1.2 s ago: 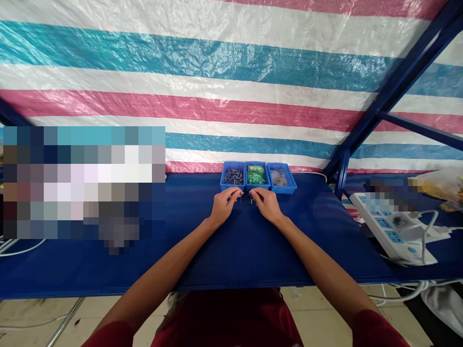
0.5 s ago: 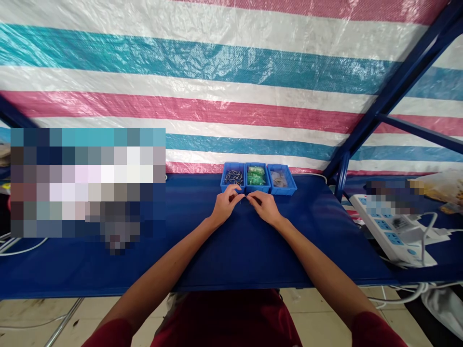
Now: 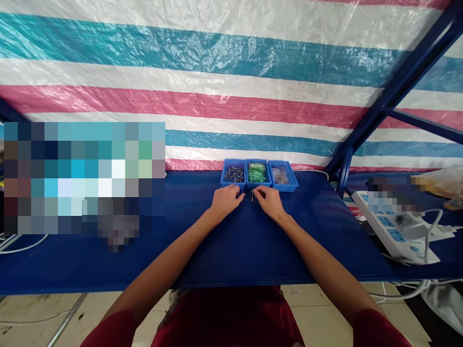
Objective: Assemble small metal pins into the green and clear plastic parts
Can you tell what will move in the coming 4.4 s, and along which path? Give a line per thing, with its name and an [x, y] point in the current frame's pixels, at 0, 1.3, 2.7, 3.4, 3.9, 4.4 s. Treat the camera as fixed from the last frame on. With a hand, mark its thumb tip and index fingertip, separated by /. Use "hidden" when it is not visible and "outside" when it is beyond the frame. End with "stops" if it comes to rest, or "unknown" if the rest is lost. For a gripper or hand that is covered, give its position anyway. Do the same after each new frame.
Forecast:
left hand: [242, 193]/[237, 195] [243, 194]/[245, 194] [241, 191]/[243, 193] [241, 193]/[245, 182] [243, 193]/[244, 182] [243, 193]/[242, 200]

